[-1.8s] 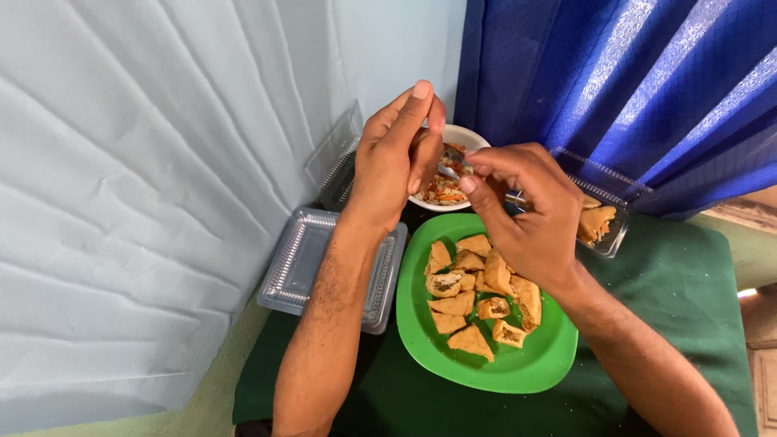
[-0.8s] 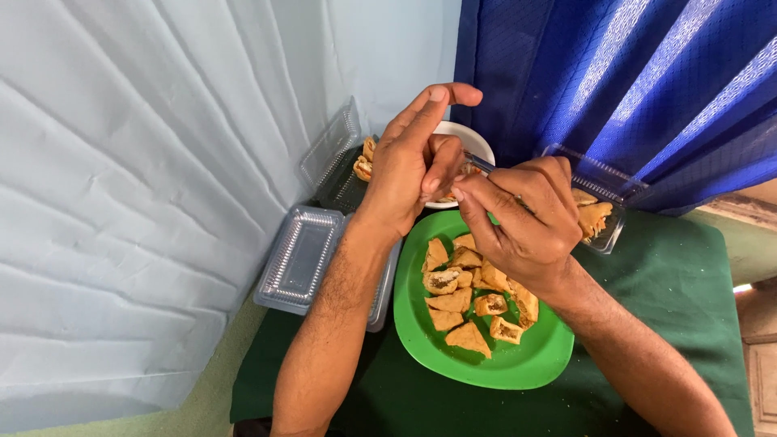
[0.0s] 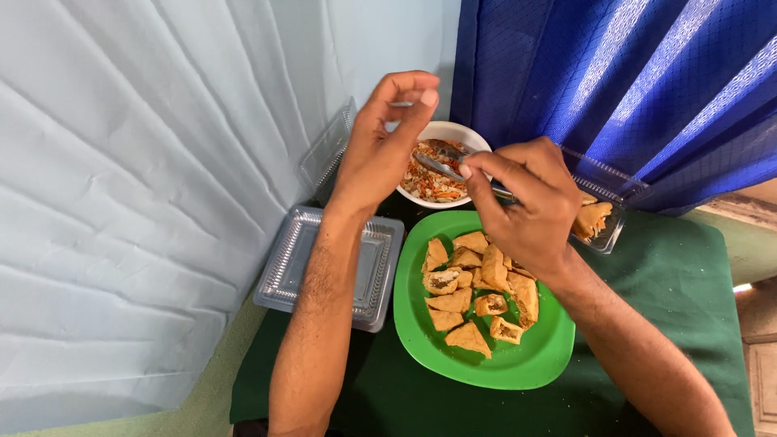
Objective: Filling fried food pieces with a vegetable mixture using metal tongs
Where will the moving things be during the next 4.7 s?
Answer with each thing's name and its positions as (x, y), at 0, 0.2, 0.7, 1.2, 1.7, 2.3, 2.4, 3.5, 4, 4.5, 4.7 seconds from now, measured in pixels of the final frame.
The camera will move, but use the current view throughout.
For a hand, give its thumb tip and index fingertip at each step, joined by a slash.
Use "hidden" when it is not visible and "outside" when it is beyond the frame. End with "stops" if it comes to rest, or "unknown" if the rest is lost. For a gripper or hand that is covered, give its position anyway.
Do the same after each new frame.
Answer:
left hand: (431, 96)/(438, 86) (437, 130)/(439, 96) (443, 146)/(445, 146) (426, 110)/(414, 140) (475, 141)/(444, 46) (438, 129)/(426, 95) (449, 122)/(421, 65) (426, 112)/(412, 43) (422, 129)/(411, 51) (418, 125)/(419, 91) (409, 116)/(425, 92)
right hand: (469, 159)/(466, 158) (468, 154)/(467, 149) (463, 160)/(462, 150) (465, 159)/(462, 150) (468, 163)/(456, 149) (456, 167)/(454, 145) (455, 167)/(459, 133) (432, 212)/(465, 106) (432, 211)/(459, 109) (441, 208)/(453, 130) (465, 208)/(478, 191)

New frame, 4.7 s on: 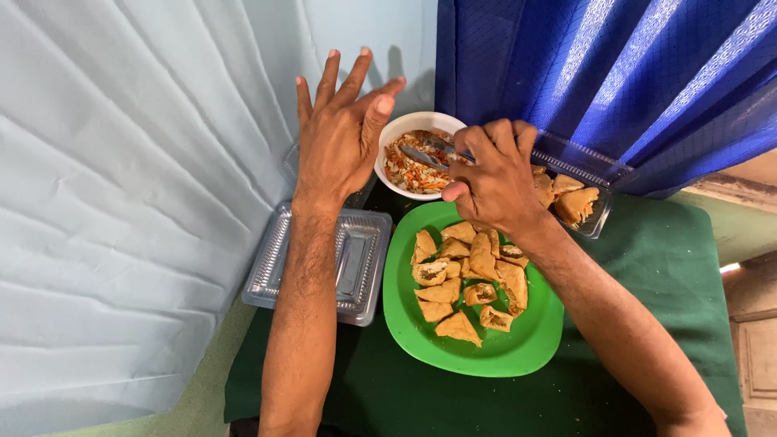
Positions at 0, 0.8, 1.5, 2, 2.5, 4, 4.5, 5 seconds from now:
left hand: (385, 104)/(403, 80) (339, 102)/(354, 47) (295, 107)/(290, 145) (383, 119)/(375, 163) (382, 168)/(373, 180) (384, 172)/(375, 194) (372, 170)/(375, 163) (392, 173)/(374, 202)
right hand: (446, 195)/(461, 179) (461, 171)/(480, 196) (454, 179)/(472, 203) (421, 167)/(425, 178) (440, 176)/(432, 168) (442, 185)/(459, 203) (445, 180)/(432, 177) (439, 191)/(424, 187)

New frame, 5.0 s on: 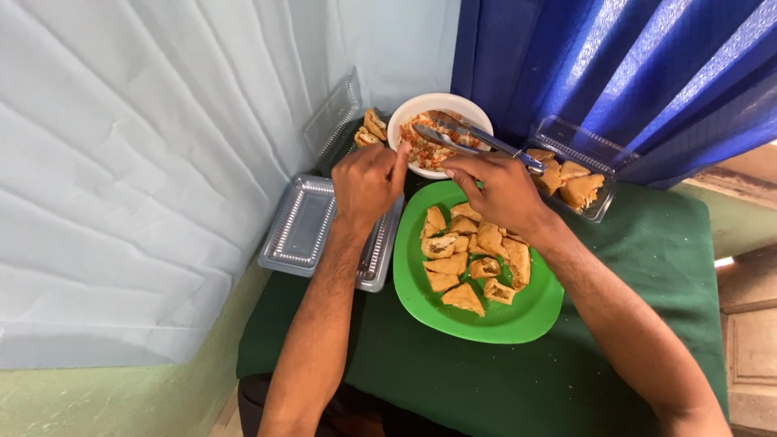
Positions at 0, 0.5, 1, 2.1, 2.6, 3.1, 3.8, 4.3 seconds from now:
fried tofu pocket with a wide pale opening: (438, 246) (438, 246) (438, 246) (438, 246) (438, 246) (438, 253) (445, 191) (456, 164)
fried tofu triangle with a narrow slit: (489, 238) (489, 238) (475, 234) (450, 206) stops
left hand: (410, 147)/(390, 175) (409, 146)/(405, 146) (411, 150)/(410, 151) (425, 162)/(401, 183) (426, 161)/(405, 181) (428, 161)/(405, 178) (427, 165)/(414, 168) (444, 184)/(428, 176)
right hand: (454, 166)/(440, 161) (484, 206)/(476, 200) (479, 227)/(473, 222) (461, 232)/(451, 225) (474, 227)/(466, 226) (457, 273)/(437, 249) (472, 184)/(457, 170) (479, 156)/(473, 139)

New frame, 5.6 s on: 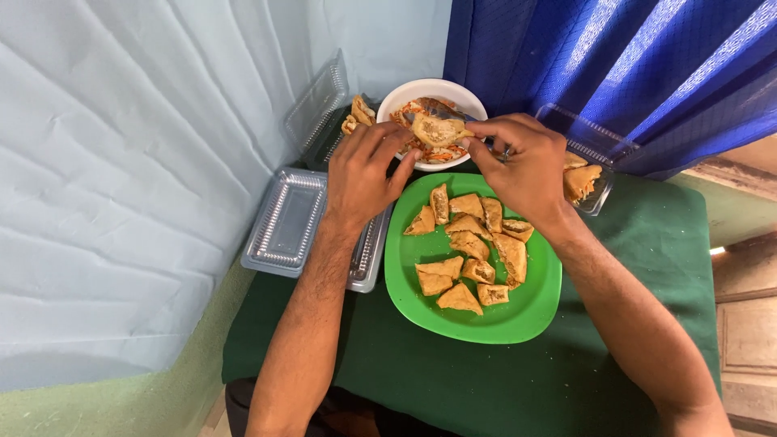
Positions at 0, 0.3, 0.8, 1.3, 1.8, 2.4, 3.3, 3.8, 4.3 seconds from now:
fried tofu pocket with a wide pale opening: (438, 131) (433, 135) (422, 138) (435, 148) (429, 139) (438, 141) (433, 143) (430, 148) (439, 145)
left hand: (417, 148)/(411, 136) (416, 142)/(405, 131) (407, 135)/(399, 128) (420, 145)/(402, 158) (411, 138)/(406, 146) (422, 136)/(416, 149) (433, 143)/(423, 153) (420, 145)/(416, 164) (443, 154)/(431, 160)
right hand: (470, 137)/(468, 126) (466, 140)/(462, 127) (447, 154)/(440, 139) (457, 143)/(458, 130) (460, 141)/(465, 113) (433, 166)/(445, 119) (445, 149)/(449, 140) (448, 146)/(447, 143) (457, 140)/(453, 139)

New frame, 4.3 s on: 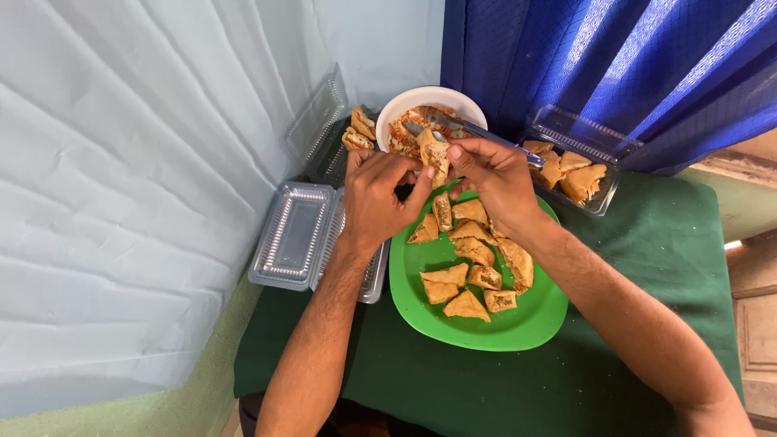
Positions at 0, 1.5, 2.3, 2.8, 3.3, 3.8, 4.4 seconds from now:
fried tofu pocket with a wide pale opening: (433, 154) (434, 142) (424, 139) (420, 138) (418, 138) (430, 149) (425, 146)
left hand: (435, 165)/(424, 171) (415, 152)/(409, 149) (413, 153)/(395, 118) (411, 155)/(378, 112) (411, 153)/(384, 121) (412, 164)/(406, 136) (401, 156)/(394, 152)
right hand: (452, 149)/(448, 147) (460, 149)/(460, 128) (457, 139)/(457, 130) (452, 142)/(453, 135) stops

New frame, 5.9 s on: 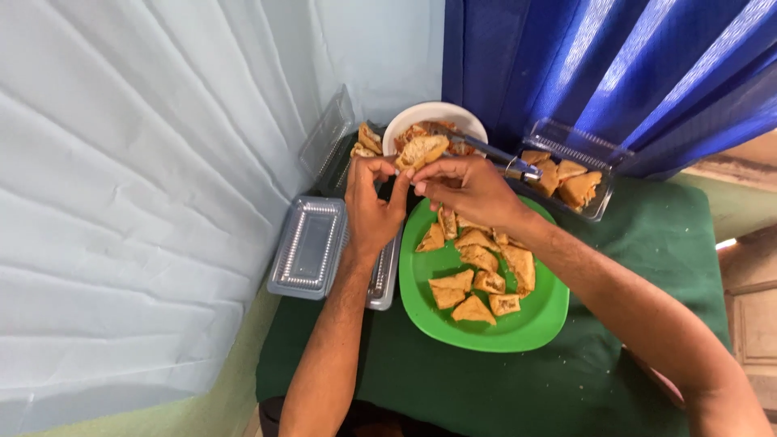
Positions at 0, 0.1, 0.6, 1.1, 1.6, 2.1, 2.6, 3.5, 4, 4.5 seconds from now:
fried tofu pocket with a wide pale opening: (421, 152) (422, 153) (436, 156) (434, 161) (433, 158) (427, 156) (426, 155) (430, 150) (440, 158) (440, 159)
left hand: (409, 167)/(389, 177) (408, 168)/(388, 176) (421, 173)/(408, 174) (422, 176)/(416, 167) (421, 176)/(416, 177) (428, 177)/(412, 186) (419, 171)/(409, 172) (427, 172)/(415, 166) stops
right hand: (422, 189)/(414, 181) (423, 183)/(420, 176) (433, 179)/(431, 173) (435, 172)/(430, 165) (433, 174)/(431, 181) (436, 176)/(435, 178) (432, 175)/(437, 180) (434, 169)/(430, 173) (434, 177)/(435, 139) (434, 177)/(439, 150)

